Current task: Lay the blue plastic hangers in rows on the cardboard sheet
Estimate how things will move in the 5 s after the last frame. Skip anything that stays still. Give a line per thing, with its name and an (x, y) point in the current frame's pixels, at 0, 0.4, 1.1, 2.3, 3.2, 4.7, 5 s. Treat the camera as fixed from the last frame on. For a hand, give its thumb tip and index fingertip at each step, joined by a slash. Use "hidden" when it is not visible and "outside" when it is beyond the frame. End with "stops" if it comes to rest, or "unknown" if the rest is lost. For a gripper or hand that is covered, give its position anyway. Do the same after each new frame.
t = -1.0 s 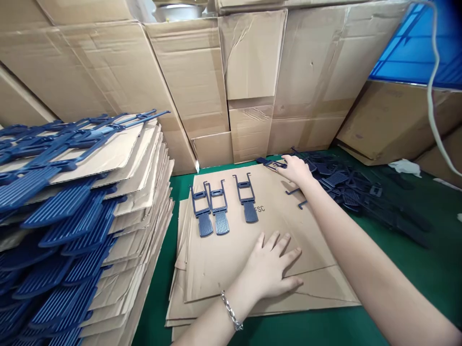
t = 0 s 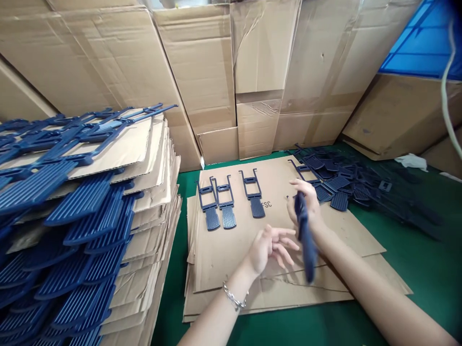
blue plastic hanger: (253, 193) (253, 193) (253, 193) (253, 193) (251, 195) (245, 198) (245, 198)
blue plastic hanger: (305, 234) (274, 242) (276, 245) (276, 244) (287, 259) (285, 252) (266, 237)
blue plastic hanger: hidden hidden (310, 189) (294, 201) (280, 195) (263, 192) (263, 193)
left hand: (269, 223)/(295, 234) (269, 235)/(295, 236) (283, 236)/(290, 236) (283, 238)/(290, 236) (290, 277)/(309, 278) (285, 261)/(302, 262) (261, 221)/(279, 227)
right hand: (294, 199)/(295, 188) (304, 198)/(292, 186) (321, 193)/(316, 193) (294, 208)/(294, 205) (258, 251)/(251, 220) (269, 218)/(258, 207) (276, 212)/(268, 205)

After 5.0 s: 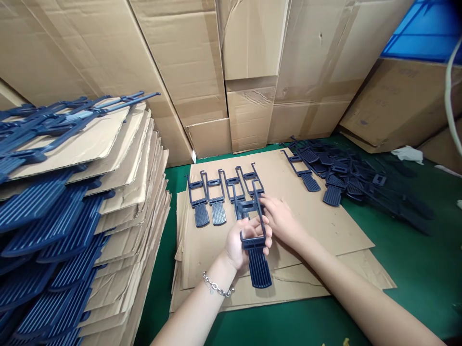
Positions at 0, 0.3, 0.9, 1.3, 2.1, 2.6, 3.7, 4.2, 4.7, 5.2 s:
blue plastic hanger: (253, 235) (255, 232) (290, 200) (289, 200) (274, 188) stops
bunch of blue plastic hangers: hidden hidden hidden hidden hidden (321, 155) (321, 155) (321, 143) (321, 129) (321, 109)
left hand: (248, 219)/(267, 224) (237, 209)/(272, 231) (269, 228)/(278, 240) (270, 228)/(277, 234) (268, 228)/(277, 233) (268, 227)/(275, 232) (265, 225)/(274, 232) stops
right hand: (266, 209)/(259, 201) (258, 215)/(264, 227) (296, 186)/(297, 194) (279, 211)/(287, 212) (281, 210)/(274, 195) (302, 163)/(308, 160) unknown

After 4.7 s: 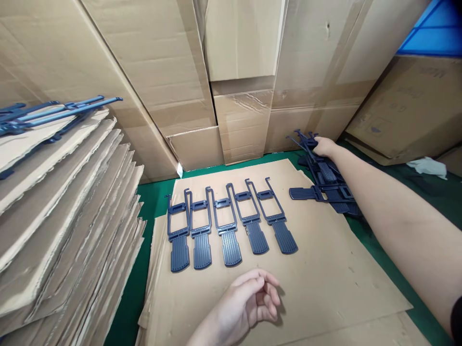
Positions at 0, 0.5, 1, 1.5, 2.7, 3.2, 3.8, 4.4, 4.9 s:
bunch of blue plastic hangers: (333, 143) (335, 120) (367, 65) hidden outside outside outside outside outside
small bunch of blue plastic hangers: hidden hidden hidden hidden hidden hidden (309, 205) (309, 205) (309, 187)
left hand: (264, 277)/(275, 286) (264, 277)/(275, 285) (264, 280)/(273, 284) (228, 287)/(263, 265) (248, 298)/(256, 288) (263, 329)/(273, 304) outside/(266, 333) outside outside

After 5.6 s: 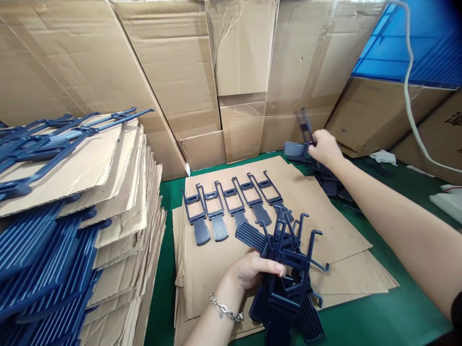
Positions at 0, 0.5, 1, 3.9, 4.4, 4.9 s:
small bunch of blue plastic hangers: (306, 146) hidden hidden (362, 195) (401, 193) (376, 188)
left hand: (281, 272)/(279, 273) (281, 272)/(280, 276) (281, 271)/(280, 275) (275, 257)/(275, 266) (275, 252)/(274, 263) (280, 274)/(276, 282)

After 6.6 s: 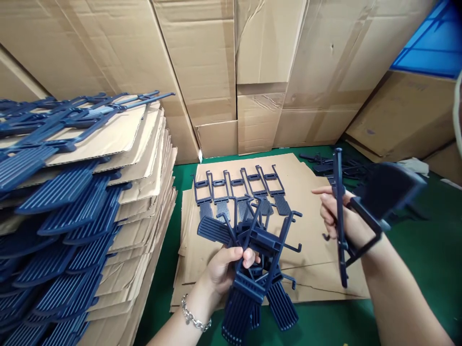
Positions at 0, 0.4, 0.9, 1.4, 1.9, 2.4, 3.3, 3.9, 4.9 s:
bunch of blue plastic hangers: (254, 269) (261, 272) (262, 272) (264, 269) (265, 270) (265, 270) (265, 269) (265, 271) (258, 280)
small bunch of blue plastic hangers: hidden (285, 246) (276, 262) hidden hidden hidden hidden hidden hidden
blue plastic hanger: hidden hidden hidden (336, 188) (357, 191) (344, 184) (307, 186) (292, 184) (287, 176)
left hand: (241, 251)/(244, 263) (258, 257)/(265, 253) (258, 260)/(266, 253) (258, 260)/(256, 270) (258, 263)/(257, 272) (257, 263)/(256, 272) (256, 267)/(258, 271) (257, 266)/(259, 273) (237, 278)/(246, 281)

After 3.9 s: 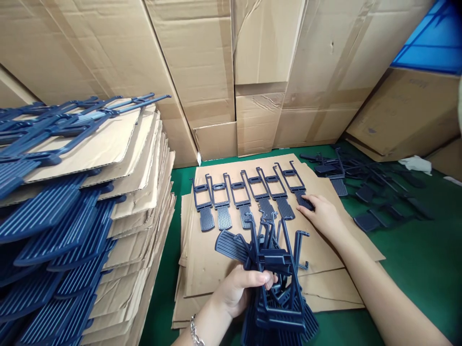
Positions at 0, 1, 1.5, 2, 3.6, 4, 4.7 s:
bunch of blue plastic hangers: (273, 284) (268, 297) (265, 290) (250, 275) (252, 271) (284, 345) outside
blue plastic hanger: (296, 186) (291, 178) stops
blue plastic hanger: hidden hidden hidden hidden (318, 214) (262, 237) (224, 258)
left hand: (264, 279)/(267, 286) (245, 295)/(254, 298) (243, 290)/(248, 298) (229, 249)/(236, 261) (243, 246)/(248, 258) outside outside

